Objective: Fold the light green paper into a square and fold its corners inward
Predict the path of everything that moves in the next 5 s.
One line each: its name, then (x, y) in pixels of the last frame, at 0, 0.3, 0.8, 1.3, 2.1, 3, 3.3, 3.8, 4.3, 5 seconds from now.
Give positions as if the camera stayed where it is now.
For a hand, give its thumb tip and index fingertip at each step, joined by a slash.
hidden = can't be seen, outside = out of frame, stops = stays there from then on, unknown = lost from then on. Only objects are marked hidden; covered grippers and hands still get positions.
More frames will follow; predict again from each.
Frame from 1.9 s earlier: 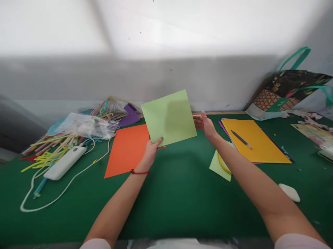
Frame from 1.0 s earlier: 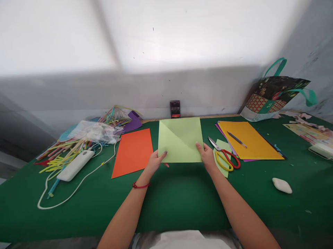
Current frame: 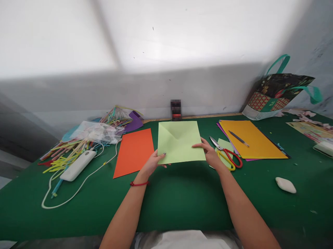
large light green square paper: (181, 142) (181, 145) (181, 155) (183, 161) (179, 171) (179, 172) (179, 171) (177, 176) (177, 179) (178, 175)
left hand: (167, 153)/(168, 149) (169, 158)/(170, 154) (169, 175)/(175, 167) (168, 180)/(179, 171) (178, 161)/(181, 162) (177, 159)/(172, 166) (178, 159)/(174, 168) (175, 157)/(177, 161) (175, 159)/(172, 166) (175, 158)/(177, 161)
right hand: (194, 152)/(192, 147) (199, 150)/(195, 152) (192, 157)/(196, 160) (192, 159)/(201, 163) (187, 161)/(194, 163) (184, 155)/(183, 156) (185, 154)/(185, 157) (181, 158)/(182, 161) (180, 159)/(181, 163) (182, 157)/(182, 161)

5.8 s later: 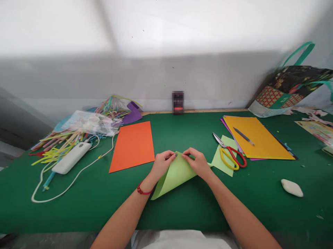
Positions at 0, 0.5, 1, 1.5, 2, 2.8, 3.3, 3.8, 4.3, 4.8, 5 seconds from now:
large light green square paper: (176, 173) (176, 173) (176, 173) (179, 178) (184, 174) (191, 163) (192, 158) (192, 155) (189, 155) (187, 155) (181, 156)
left hand: (176, 154)/(175, 159) (176, 154)/(176, 160) (176, 154)/(175, 160) (177, 156)/(178, 162) (179, 166)/(177, 167) (172, 159)/(167, 164) (171, 154)/(168, 156) (171, 148)/(171, 143) (171, 148)/(168, 144) (175, 149)/(175, 145) (177, 151)/(174, 146)
right hand: (183, 154)/(183, 158) (183, 155)/(184, 159) (183, 155)/(184, 159) (182, 159)/(183, 162) (185, 156)/(188, 160) (194, 147)/(197, 152) (197, 143)/(201, 149) (199, 142)/(201, 148) (196, 143)/(199, 150) (196, 144)/(197, 150) (191, 145)/(193, 151)

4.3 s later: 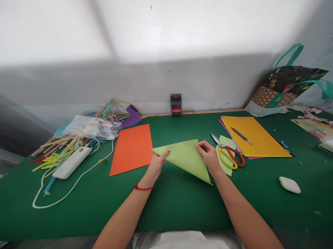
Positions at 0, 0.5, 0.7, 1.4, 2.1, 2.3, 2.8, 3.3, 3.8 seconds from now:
large light green square paper: (188, 156) (187, 156) (181, 157) (180, 156) (180, 155) (180, 155) (180, 154) (180, 155) (186, 158)

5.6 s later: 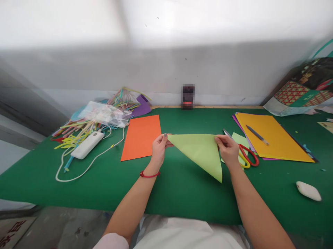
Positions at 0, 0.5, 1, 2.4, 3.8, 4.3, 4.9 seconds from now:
left hand: (167, 133)/(172, 136) (169, 134)/(171, 139) (168, 133)/(171, 137) (172, 134)/(172, 142) (167, 134)/(166, 139) (177, 137)/(176, 137) (182, 140)/(179, 137)

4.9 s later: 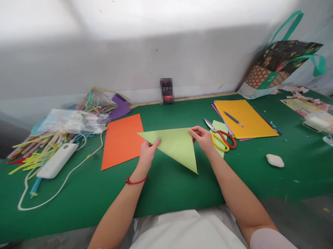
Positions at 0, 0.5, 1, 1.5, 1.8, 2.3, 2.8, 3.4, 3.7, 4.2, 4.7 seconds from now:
left hand: (162, 138)/(160, 135) (162, 138)/(160, 135) (155, 135)/(156, 135) (149, 133)/(152, 137) (144, 133)/(148, 139) (153, 135)/(157, 138) (149, 133)/(158, 139) (158, 136)/(162, 144) (166, 141)/(170, 142) (172, 145)/(176, 151) (174, 147)/(176, 154)

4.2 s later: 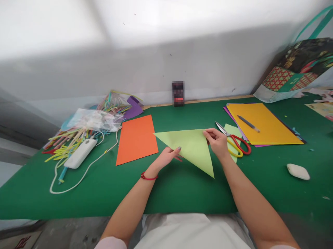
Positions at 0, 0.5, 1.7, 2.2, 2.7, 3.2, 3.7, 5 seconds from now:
large light green square paper: (191, 146) (191, 145) (190, 148) (191, 147) (188, 145) (189, 143) (187, 138) (174, 123)
left hand: (182, 146)/(186, 152) (185, 147)/(186, 155) (166, 134)/(169, 141) (176, 141)/(180, 143) (186, 150)/(187, 157) (189, 151)/(191, 158) (186, 148)/(189, 155) (181, 139)/(189, 145)
right hand: (203, 132)/(204, 135) (203, 132)/(203, 135) (201, 132)/(203, 136) (203, 132)/(203, 135) (202, 131)/(202, 135) (203, 131)/(204, 134) (202, 126)/(203, 130) (187, 109)/(187, 115)

